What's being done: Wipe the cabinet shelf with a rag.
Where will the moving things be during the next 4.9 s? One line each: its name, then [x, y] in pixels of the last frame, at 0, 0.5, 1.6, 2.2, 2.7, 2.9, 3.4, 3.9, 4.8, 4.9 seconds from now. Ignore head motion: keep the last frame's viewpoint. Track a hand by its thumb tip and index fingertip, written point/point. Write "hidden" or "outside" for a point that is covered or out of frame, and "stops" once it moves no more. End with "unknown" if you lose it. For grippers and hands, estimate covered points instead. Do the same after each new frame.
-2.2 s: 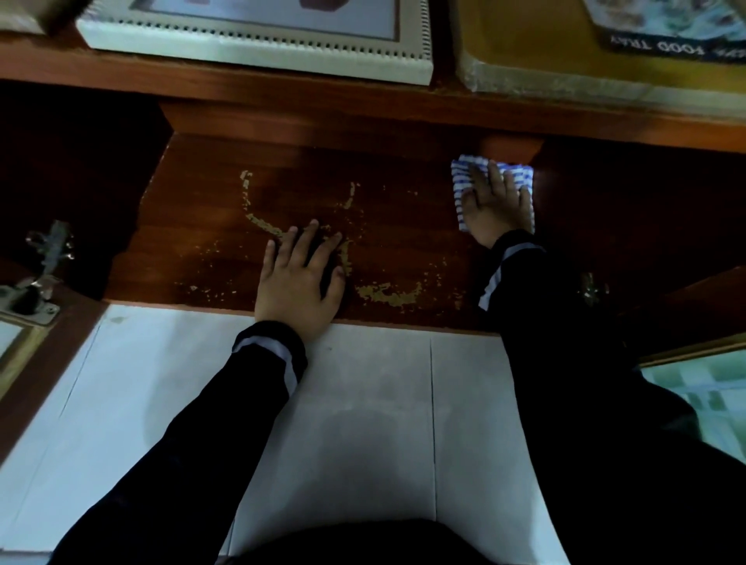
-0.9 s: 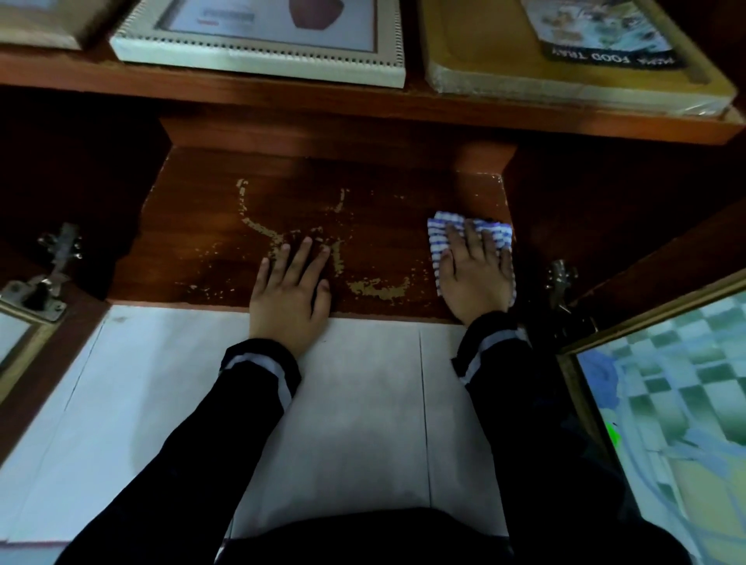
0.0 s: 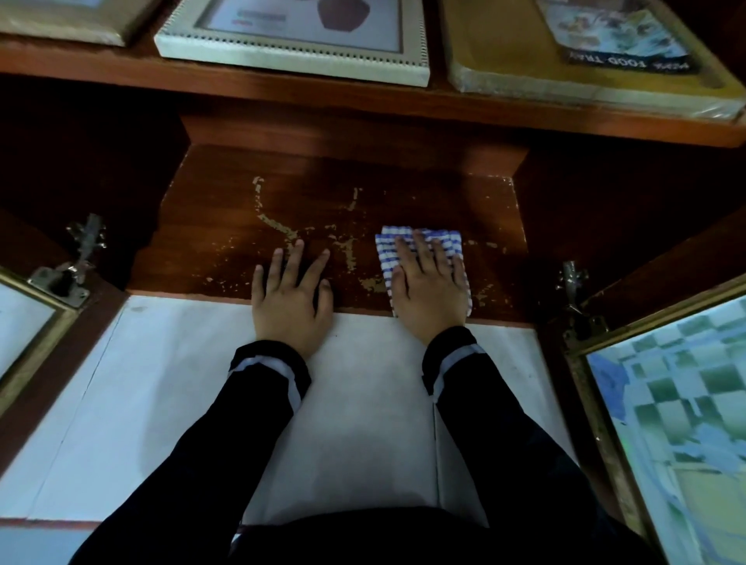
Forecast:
blue and white checked rag: [422, 270] [416, 230] [421, 251] [487, 267] [438, 262] [401, 256] [320, 256] [348, 232] [329, 256] [329, 253]
left hand: [323, 283]/[320, 252] [323, 281]/[320, 250] [326, 281]/[320, 247] [366, 286]/[359, 251] [322, 282]/[318, 251] [279, 280]/[272, 247] [247, 280]/[237, 250] stops
right hand: [400, 266]/[403, 234] [395, 225]/[400, 197] [398, 247]/[402, 216] [464, 262]/[473, 231] [411, 259]/[425, 224] [373, 256]/[384, 221] [297, 265]/[288, 233] [325, 233]/[324, 202] [306, 261]/[298, 226] [306, 258]/[298, 222]

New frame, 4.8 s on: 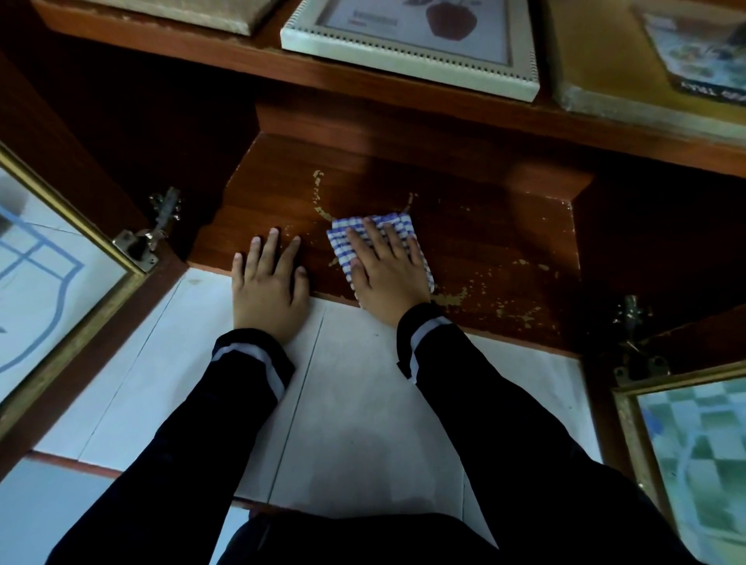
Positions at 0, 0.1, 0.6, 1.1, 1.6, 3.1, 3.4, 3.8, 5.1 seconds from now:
blue and white checked rag: [379, 256] [379, 254] [381, 214] [389, 187] [377, 226] [294, 243] [273, 242] [255, 240] [281, 170]
left hand: [300, 267]/[291, 240] [300, 268]/[291, 241] [301, 267]/[292, 238] [300, 266]/[293, 238] [300, 267]/[292, 239] [203, 289]/[118, 249] [207, 299]/[120, 254] [205, 305]/[121, 250] [235, 283]/[218, 247]
right hand: [357, 258]/[353, 223] [357, 255]/[353, 219] [360, 213]/[360, 184] [367, 186]/[371, 161] [354, 223]/[354, 193] [269, 254]/[259, 230] [259, 255]/[236, 234] [242, 251]/[213, 235] [261, 174]/[253, 150]

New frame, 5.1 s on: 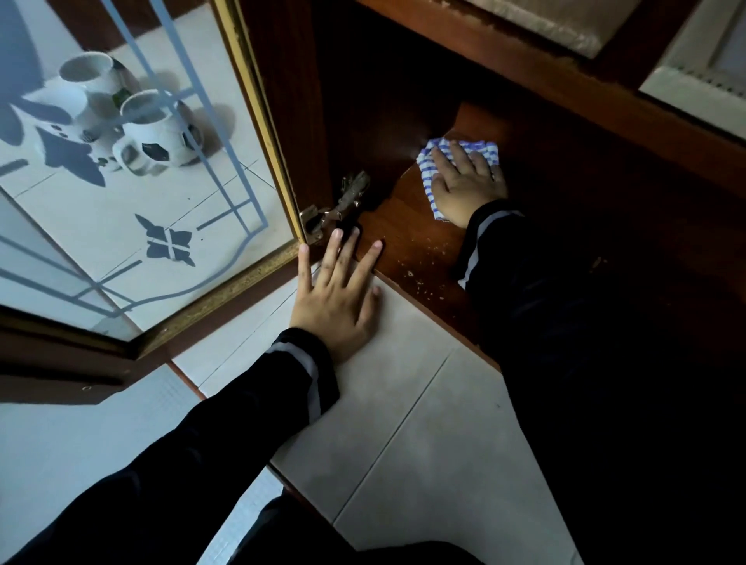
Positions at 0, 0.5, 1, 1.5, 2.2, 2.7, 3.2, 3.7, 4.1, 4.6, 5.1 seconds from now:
blue and white checked rag: [459, 177] [467, 167] [500, 190] [473, 246] [512, 218] [523, 214] [503, 280] [549, 271] [593, 254] [596, 340] [645, 434]
left hand: [376, 284]/[373, 239] [375, 283]/[374, 239] [377, 284]/[374, 240] [378, 290]/[376, 238] [381, 292]/[393, 249] [379, 295]/[393, 252] [380, 293]/[386, 248] [459, 300]/[448, 247] [461, 297]/[451, 248] [466, 315]/[467, 273] [487, 366]/[492, 312]
right hand: [439, 175]/[439, 146] [445, 156]/[476, 140] [483, 183]/[492, 158] [451, 239]/[463, 208] [494, 207]/[509, 181] [504, 203]/[520, 178] [482, 269]/[496, 234] [531, 256]/[550, 225] [578, 240]/[601, 219] [569, 323]/[597, 289] [617, 442]/[624, 377]

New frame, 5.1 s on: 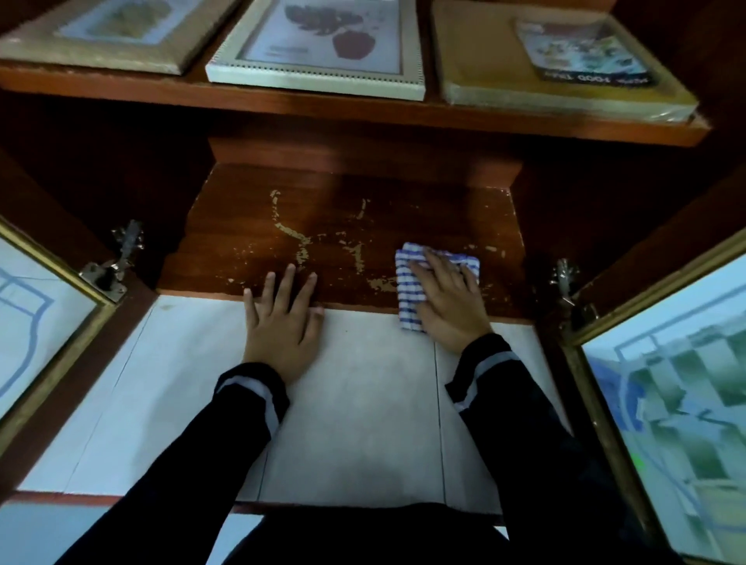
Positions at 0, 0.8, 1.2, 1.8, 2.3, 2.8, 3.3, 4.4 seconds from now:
blue and white checked rag: [436, 288] [430, 298] [457, 301] [484, 305] [418, 300] [352, 287] [289, 277] [205, 267]
left hand: [319, 307]/[310, 272] [333, 315]/[330, 278] [334, 318]/[330, 278] [330, 315]/[331, 278] [311, 322]/[309, 284] [267, 322]/[264, 286] [178, 335]/[131, 294] [161, 339]/[91, 310]
right hand: [419, 301]/[413, 264] [416, 312]/[406, 277] [439, 317]/[431, 283] [474, 323]/[462, 286] [406, 316]/[390, 276] [329, 301]/[323, 263] [266, 296]/[263, 259] [181, 290]/[176, 251]

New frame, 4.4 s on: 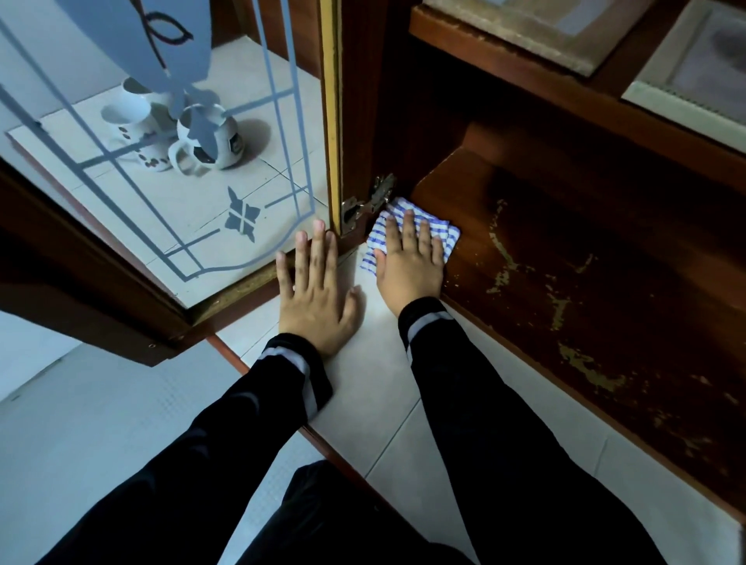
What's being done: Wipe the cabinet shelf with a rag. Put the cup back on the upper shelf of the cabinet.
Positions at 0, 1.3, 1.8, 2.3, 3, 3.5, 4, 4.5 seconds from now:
blue and white checked rag: [409, 240] [410, 336] [386, 381] [227, 435] outside outside outside [68, 148]
left hand: [352, 283]/[321, 231] [336, 336]/[339, 285] [264, 420]/[284, 355] [120, 466]/[120, 419] outside outside [2, 191]/[46, 178] [53, 156]/[106, 147]
right hand: [381, 249]/[395, 213] [362, 346]/[394, 300] [347, 381]/[372, 351] [215, 448]/[229, 413] outside/[16, 358] outside [32, 181]/[64, 175] [105, 164]/[127, 159]

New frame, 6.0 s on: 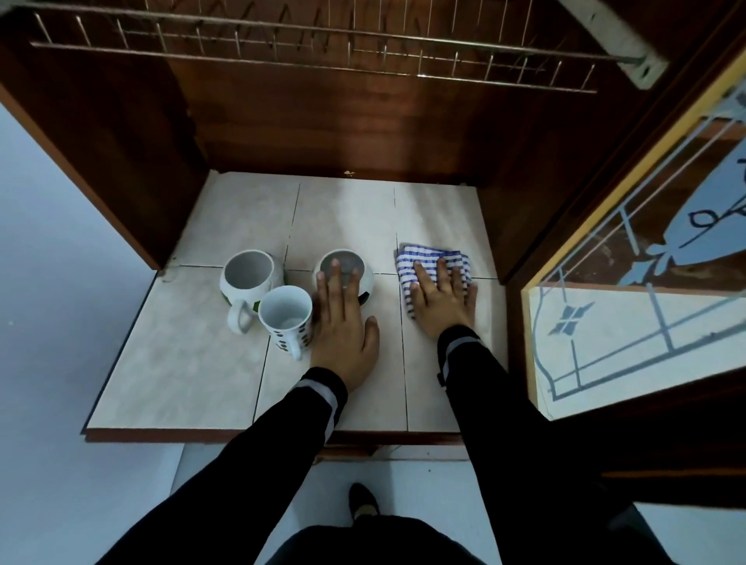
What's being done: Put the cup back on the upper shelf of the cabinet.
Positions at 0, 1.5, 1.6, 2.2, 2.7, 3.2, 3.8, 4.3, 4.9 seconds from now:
black and white soccer ball mug: [344, 276] [344, 276] [344, 276] [343, 278] [347, 296] [364, 334] [369, 370] [371, 398] [482, 538]
white mug with dark spots: [288, 318] [288, 318] [288, 318] [289, 315] [294, 322] [295, 353] [295, 394] [285, 411] [391, 537]
left hand: [367, 318]/[349, 271] [292, 381]/[285, 353] [292, 376]/[292, 352] [302, 344]/[321, 342] [286, 344]/[297, 368] [274, 372]/[277, 404] [270, 416]/[266, 454] [255, 439]/[249, 476] outside
right hand: [415, 287]/[420, 262] [347, 333]/[352, 323] [347, 324]/[344, 325] [336, 300]/[328, 321] [352, 314]/[357, 338] [371, 354]/[365, 375] [373, 396]/[357, 421] [379, 427]/[367, 464] outside

